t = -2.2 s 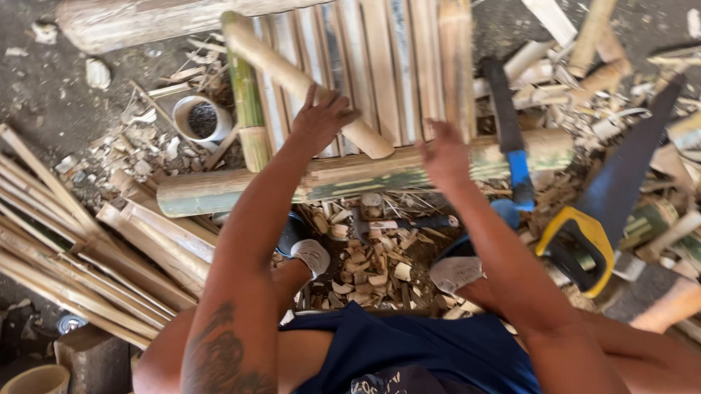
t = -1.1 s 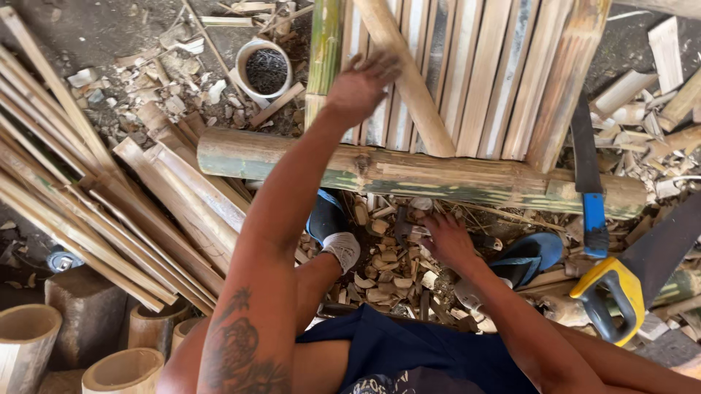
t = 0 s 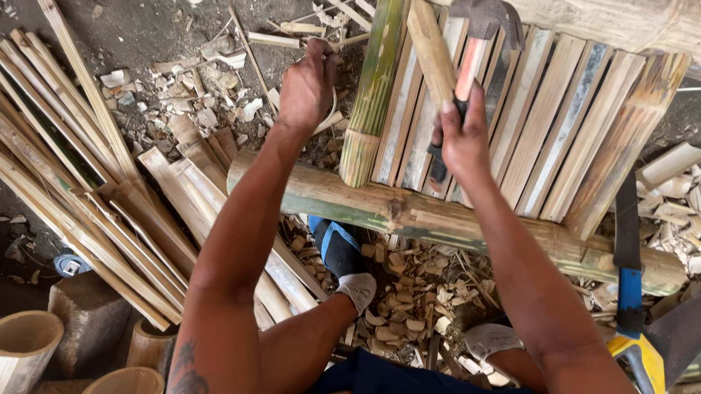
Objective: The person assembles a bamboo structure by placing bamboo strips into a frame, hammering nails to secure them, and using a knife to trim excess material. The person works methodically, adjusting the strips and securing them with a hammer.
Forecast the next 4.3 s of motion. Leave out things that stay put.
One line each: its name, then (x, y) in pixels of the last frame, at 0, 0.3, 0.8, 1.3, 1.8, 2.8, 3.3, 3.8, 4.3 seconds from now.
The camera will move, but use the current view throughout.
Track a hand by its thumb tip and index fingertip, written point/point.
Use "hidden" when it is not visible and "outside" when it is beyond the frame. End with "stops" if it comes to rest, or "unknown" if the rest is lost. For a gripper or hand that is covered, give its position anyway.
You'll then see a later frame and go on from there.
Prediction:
short rounded bamboo strip: (440, 77) (440, 77) (435, 78) (435, 74) (438, 103) (442, 107) (442, 106) (442, 103) (437, 111)
claw hammer: (466, 82) (450, 81) (465, 41) (460, 41) (476, 60) (469, 18) (453, 30) (473, 114) (482, 148)
left hand: (325, 54)/(328, 57) (387, 6)/(391, 7) (410, 15)/(405, 6) (412, 12)/(411, 3) (439, 132)/(454, 82) (442, 136)/(457, 76) (443, 134)/(455, 77) (443, 138)/(456, 87) (303, 105)/(301, 103)
right hand: (446, 105)/(456, 82) (446, 113)/(464, 72) (454, 82)/(475, 40) (449, 79)/(475, 38) (465, 82)/(491, 52) (471, 57)/(489, 10) (457, 58)/(455, 15) (457, 131)/(472, 115) (459, 156)/(468, 159)

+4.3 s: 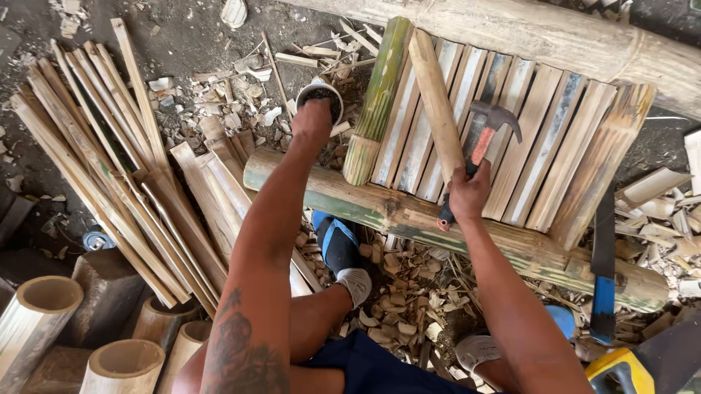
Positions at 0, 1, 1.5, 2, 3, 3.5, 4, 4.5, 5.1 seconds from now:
short rounded bamboo strip: (438, 112) (438, 112) (438, 112) (438, 112) (446, 123) (451, 128) (448, 132) (449, 130) (443, 128)
claw hammer: (479, 153) (476, 183) (417, 181) (408, 170) (502, 250) (502, 244) (522, 240) (517, 233) (511, 231)
left hand: (323, 108)/(322, 107) (423, 143)/(436, 136) (370, 132)/(371, 122) (327, 106)/(323, 103) (470, 206)/(473, 201) (468, 216)/(468, 209) (465, 215)/(467, 208) (469, 213)/(480, 181) (447, 205)/(479, 182)
right hand: (458, 161)/(467, 164) (466, 190)/(470, 187) (412, 200)/(423, 189) (395, 186)/(405, 178) (498, 267)/(508, 251) (499, 273)/(517, 232) (505, 265)/(533, 228) (505, 263)/(526, 222) (502, 263)/(524, 225)

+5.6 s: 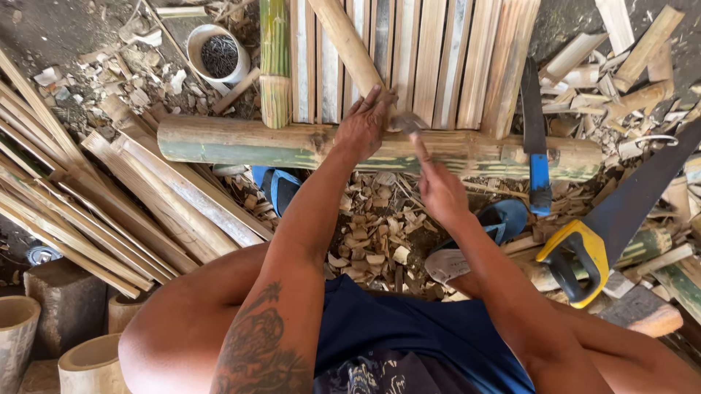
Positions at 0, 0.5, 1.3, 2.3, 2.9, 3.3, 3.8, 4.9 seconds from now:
claw hammer: (421, 151) (410, 163) hidden hidden (388, 193) stops
long rounded bamboo strip: hidden hidden (178, 212) (141, 173) (348, 39) (381, 47) (470, 130) (488, 174)
blue-handled machete: (536, 140) (536, 140) (536, 140) (536, 140) (536, 140) (536, 140) (534, 123) (643, 138)
left hand: (371, 121)/(396, 92) (366, 126)/(374, 89) (171, 195)/(172, 194) (153, 163)/(105, 140) (324, 56)/(326, 24) (379, 81)/(374, 60) (471, 132)/(468, 104) (476, 191)/(469, 181)
right hand: (428, 172)/(428, 133) (413, 177)/(414, 157) (235, 188)/(228, 182) (242, 166)/(232, 149) (396, 123)/(393, 107) (420, 112)/(419, 98) (526, 162)/(555, 142) (590, 188)/(607, 190)

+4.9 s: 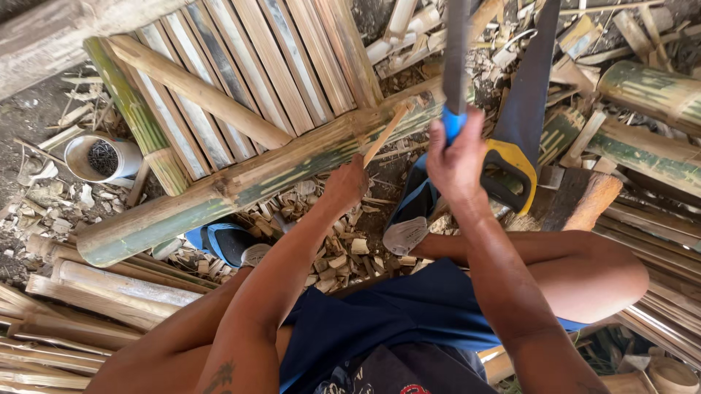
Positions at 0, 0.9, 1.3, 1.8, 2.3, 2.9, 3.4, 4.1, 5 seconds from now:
long rounded bamboo strip: (370, 155) (231, 101) (218, 104) (223, 107) (227, 109) (226, 107) (229, 108) (227, 104) (236, 109)
blue-handled machete: (456, 66) (308, 105) (281, 101) (291, 98) (293, 96) (294, 96) (344, 128) (356, 132) (439, 64)
left hand: (367, 175)/(359, 168) (223, 104)/(208, 92) (241, 132)/(249, 105) (236, 126)/(246, 104) (237, 127)/(246, 103) (246, 134)/(260, 109) (250, 138)/(263, 113) (253, 140)/(265, 112) (286, 136)/(293, 105)
right hand: (435, 130)/(450, 125) (316, 156)/(321, 147) (294, 149)/(299, 140) (293, 149)/(301, 139) (293, 148)/(301, 140) (291, 144)/(299, 134) (368, 133)/(368, 126) (374, 123)/(375, 122) (443, 110)/(453, 93)

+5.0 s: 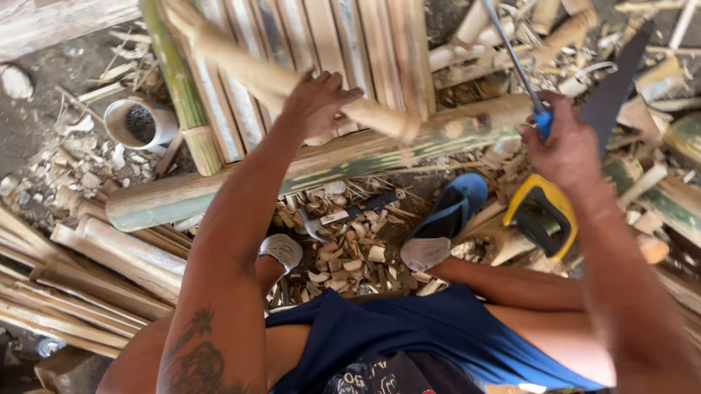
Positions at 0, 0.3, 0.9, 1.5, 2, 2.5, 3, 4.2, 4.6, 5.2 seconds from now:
long rounded bamboo strip: (301, 90) (424, 155) (434, 158) (425, 158) (432, 159) (454, 125) (437, 163) (291, 76) stops
blue-handled machete: (520, 74) (489, 93) (460, 108) (624, 111) (488, 118) (515, 64) (470, 105) (481, 86) stops
left hand: (347, 127)/(360, 95) (424, 176)/(421, 152) (430, 180)/(424, 161) (417, 183)/(415, 158) (427, 182)/(424, 155) (430, 175)/(428, 141) (431, 185)/(426, 158) (305, 112)/(288, 63) (300, 108)/(288, 64) (304, 105)/(281, 53)
right hand: (523, 129)/(539, 112) (481, 166)/(496, 155) (465, 165)/(480, 152) (498, 161)/(511, 154) (492, 157)/(509, 141) (499, 144)/(518, 131) (488, 154)/(504, 139) (340, 140)/(344, 116) stops

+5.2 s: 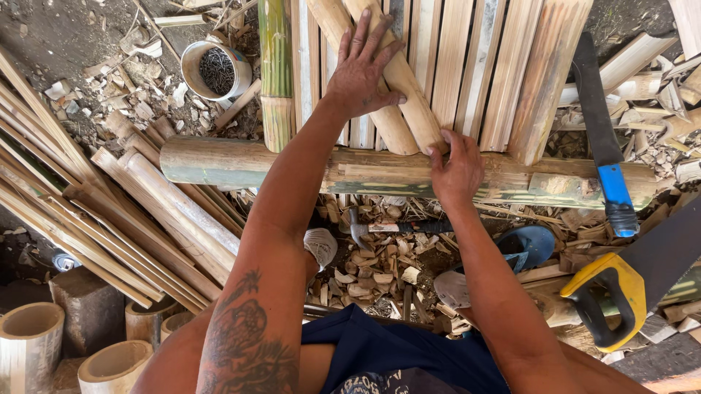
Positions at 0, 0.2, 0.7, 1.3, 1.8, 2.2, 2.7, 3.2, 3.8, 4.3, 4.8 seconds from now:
claw hammer: (396, 228) (396, 228) (396, 228) (396, 228) (396, 228) (396, 228) (394, 234) (496, 215) (485, 177) (496, 170) (484, 178)
left hand: (404, 103)/(402, 39) (405, 103)/(402, 42) (406, 102)/(402, 37) (223, 79)/(218, 66) (229, 84)/(222, 80) (214, 69)/(213, 68) (389, 124)/(393, 118) (442, 155)/(442, 152) (445, 157)/(443, 151) (440, 157)/(445, 149) (428, 152)/(447, 125)
right hand: (430, 150)/(445, 133) (430, 150)/(445, 132) (431, 150)/(446, 132) (300, 156)/(301, 153) (301, 152)/(307, 153) (300, 152)/(305, 151) (400, 241)/(395, 222) (490, 234)/(501, 194) (480, 203)/(487, 154) (493, 193)/(495, 145) (481, 196)/(485, 154)

